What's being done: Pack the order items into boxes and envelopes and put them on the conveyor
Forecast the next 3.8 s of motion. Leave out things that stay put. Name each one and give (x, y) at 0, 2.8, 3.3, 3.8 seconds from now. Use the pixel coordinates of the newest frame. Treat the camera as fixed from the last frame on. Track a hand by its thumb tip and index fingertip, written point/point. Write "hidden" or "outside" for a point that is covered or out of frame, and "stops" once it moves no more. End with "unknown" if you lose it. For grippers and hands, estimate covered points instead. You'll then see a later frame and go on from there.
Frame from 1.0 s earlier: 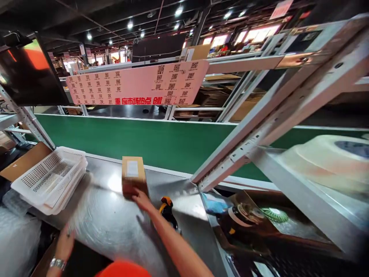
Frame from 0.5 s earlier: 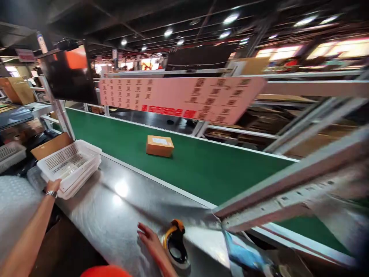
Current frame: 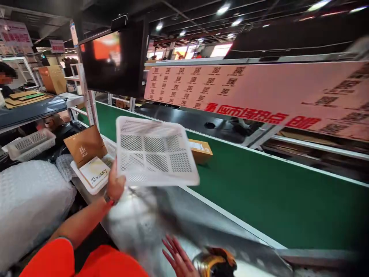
brown folding shipping carton: (85, 145) (110, 142) (165, 209) (171, 218)
left hand: (124, 176)/(119, 155) (96, 153)/(98, 152) (137, 181)/(123, 169) (144, 185)/(137, 177)
right hand: (180, 253)/(173, 237) (150, 208)/(171, 205) (181, 227)/(181, 228) (193, 230)/(183, 227)

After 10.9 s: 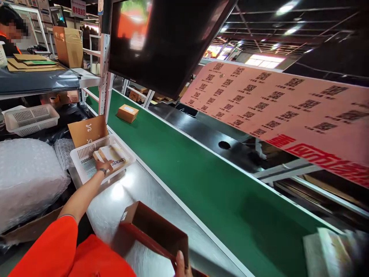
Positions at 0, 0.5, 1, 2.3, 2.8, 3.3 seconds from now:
brown folding shipping carton: hidden (156, 229) (153, 233) (155, 238) (153, 233) (152, 227)
white beauty product boxes: hidden (123, 144) (226, 252) (159, 229) stops
small gold-capped bottle: hidden hidden (114, 157) (114, 157) (115, 153) (157, 193)

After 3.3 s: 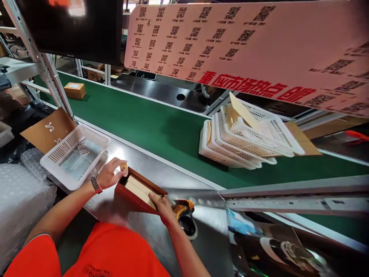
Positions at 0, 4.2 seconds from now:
brown folding shipping carton: (140, 192) (150, 204)
yellow and black tape dispenser: (185, 217) (223, 264)
left hand: (123, 170)/(127, 162) (139, 180)/(132, 189)
right hand: (149, 191)/(151, 189) (221, 265)/(214, 244)

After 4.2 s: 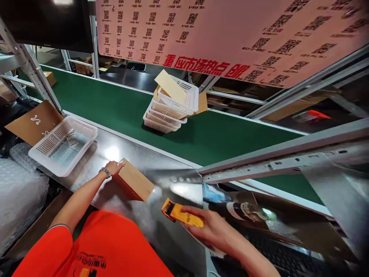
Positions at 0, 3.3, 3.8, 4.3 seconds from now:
white plastic basket: (65, 145) hidden (76, 182) hidden
brown folding shipping carton: (133, 181) hidden (156, 170) (156, 170)
stack of white baskets with envelopes: (172, 104) hidden (49, 114) (49, 114)
flat brown cardboard with white logo: (35, 123) hidden (24, 159) hidden
white shipping label: hidden (52, 177) (52, 177) (78, 163)

